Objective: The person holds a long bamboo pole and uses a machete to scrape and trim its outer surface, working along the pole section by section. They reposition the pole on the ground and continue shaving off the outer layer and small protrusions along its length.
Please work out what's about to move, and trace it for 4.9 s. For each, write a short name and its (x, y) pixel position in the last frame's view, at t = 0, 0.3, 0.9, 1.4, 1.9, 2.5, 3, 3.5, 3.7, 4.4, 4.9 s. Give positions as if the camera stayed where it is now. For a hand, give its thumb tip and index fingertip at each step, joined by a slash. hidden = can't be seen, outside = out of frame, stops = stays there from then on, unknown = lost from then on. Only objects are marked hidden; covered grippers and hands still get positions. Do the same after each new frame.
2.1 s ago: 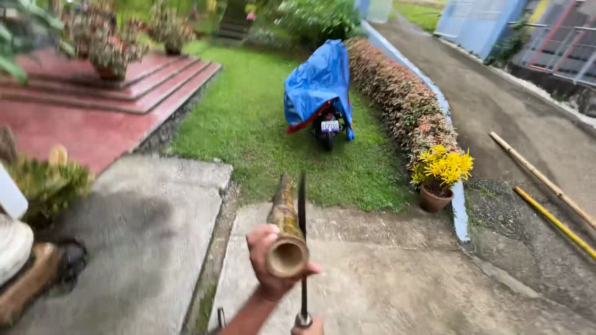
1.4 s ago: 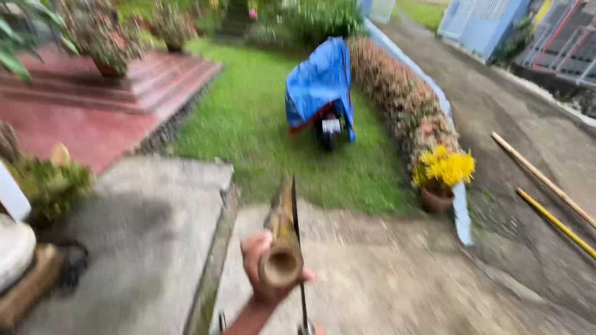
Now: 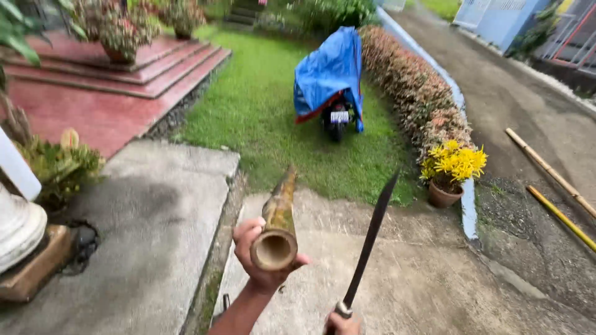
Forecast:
long yellow bamboo pole: (280, 205) (292, 216) (281, 224) (268, 234) (270, 232) (280, 257) (285, 259) (282, 304) outside outside outside
long machete: (367, 251) (321, 261) (274, 257) (201, 297) (217, 292) (248, 305) outside outside outside outside outside
left hand: (310, 272)/(257, 242) (312, 288)/(263, 257) (253, 317)/(212, 291) outside outside outside outside outside outside outside outside
right hand: (335, 317)/(337, 316) outside (295, 321)/(298, 317) (283, 328)/(286, 319) (298, 322)/(300, 318) outside outside outside outside outside outside

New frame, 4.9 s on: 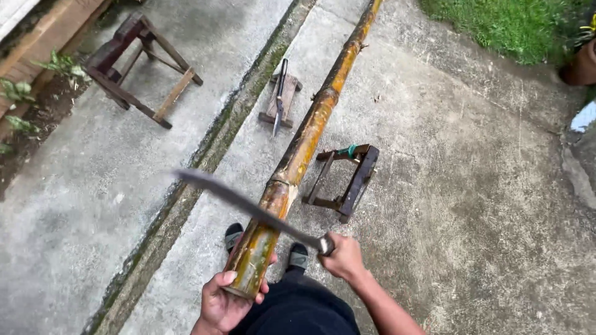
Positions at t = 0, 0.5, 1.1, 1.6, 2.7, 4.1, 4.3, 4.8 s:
long machete: (257, 212) (249, 234) (288, 181) (243, 224) (252, 228) (257, 219) (285, 182) (242, 229)
left hand: (230, 275)/(248, 234) (224, 285)/(249, 247) (238, 269)/(264, 239) (221, 273)/(256, 250) (218, 283)/(248, 258) (218, 283)/(252, 260) (222, 285)/(255, 260) (223, 283)/(248, 246)
right hand: (324, 249)/(326, 244) (326, 243)/(324, 237) (332, 236)/(333, 233) (321, 242)/(322, 239) (325, 251)/(323, 244) (333, 237)/(333, 237) (338, 231)/(339, 232) (328, 240)/(328, 233)

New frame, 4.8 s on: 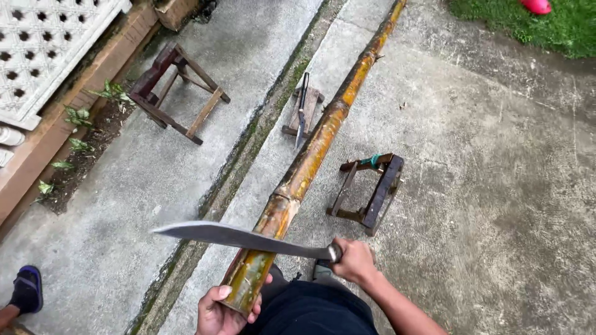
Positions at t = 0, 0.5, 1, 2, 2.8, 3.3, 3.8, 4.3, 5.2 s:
long yellow bamboo pole: (315, 151) (318, 146) (318, 147) (323, 150) (322, 152) (322, 148) (329, 141) (326, 139) (324, 140)
long machete: (253, 241) (311, 179) (268, 229) (316, 198) (277, 232) (320, 178) (233, 234) (284, 191) (299, 184)
left hand: (224, 288)/(253, 256) (215, 281)/(253, 261) (221, 288)/(255, 264) (219, 289)/(256, 267) (230, 298)/(255, 263) (217, 289)/(257, 264) (216, 283)/(265, 262) (205, 282)/(254, 255) (203, 273)/(251, 249)
right hand: (337, 256)/(337, 249) (348, 245)/(351, 240) (351, 250)/(352, 248) (358, 244)/(359, 244) (356, 254)/(356, 254) (359, 245)/(357, 240) (334, 253)/(335, 247) (346, 246)/(345, 238) (350, 242)/(349, 225)

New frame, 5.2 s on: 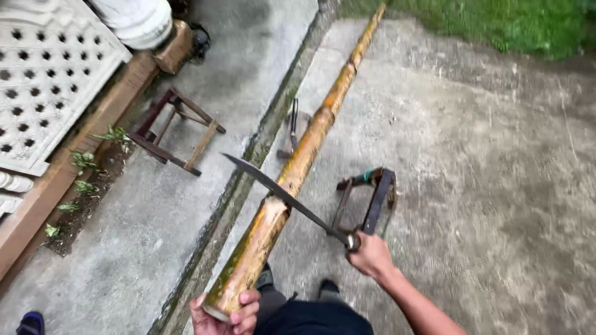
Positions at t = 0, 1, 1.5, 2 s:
long machete: (291, 201) (279, 212) (275, 227) (289, 223)
left hand: (198, 295)/(245, 267) (201, 298)/(249, 270) (206, 304)/(254, 274) (225, 310)/(266, 289)
right hand: (345, 252)/(344, 236) (350, 255)/(350, 249) (352, 257)/(347, 258) (360, 259)/(361, 250)

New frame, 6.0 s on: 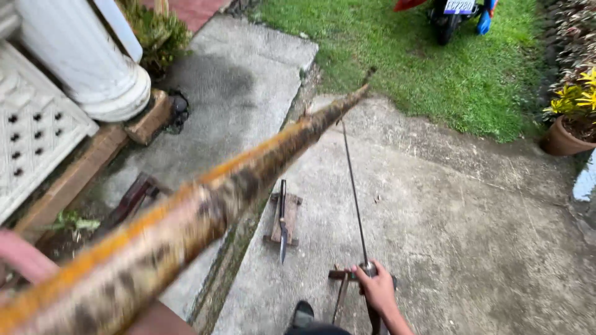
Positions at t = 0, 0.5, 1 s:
long machete: (356, 200) (313, 200) (305, 222)
right hand: (354, 267)/(360, 262) (337, 264)/(348, 264) (324, 276)/(331, 270)

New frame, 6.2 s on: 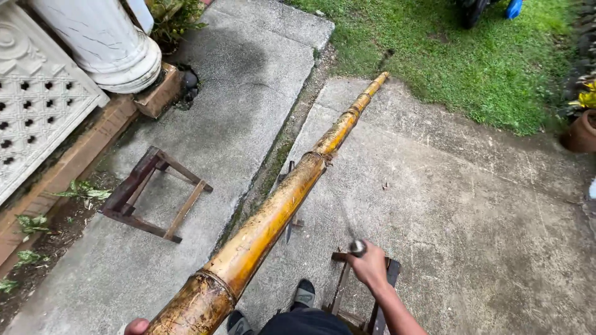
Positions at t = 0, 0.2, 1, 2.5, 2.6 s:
long yellow bamboo pole: hidden (279, 197) outside outside outside
long machete: (348, 219) (334, 192) (504, 77) (380, 164) (474, 110)
right hand: (351, 256)/(353, 255) (339, 238)/(342, 234) (382, 203)/(387, 202) (366, 244)/(366, 243) (381, 223)/(383, 219)

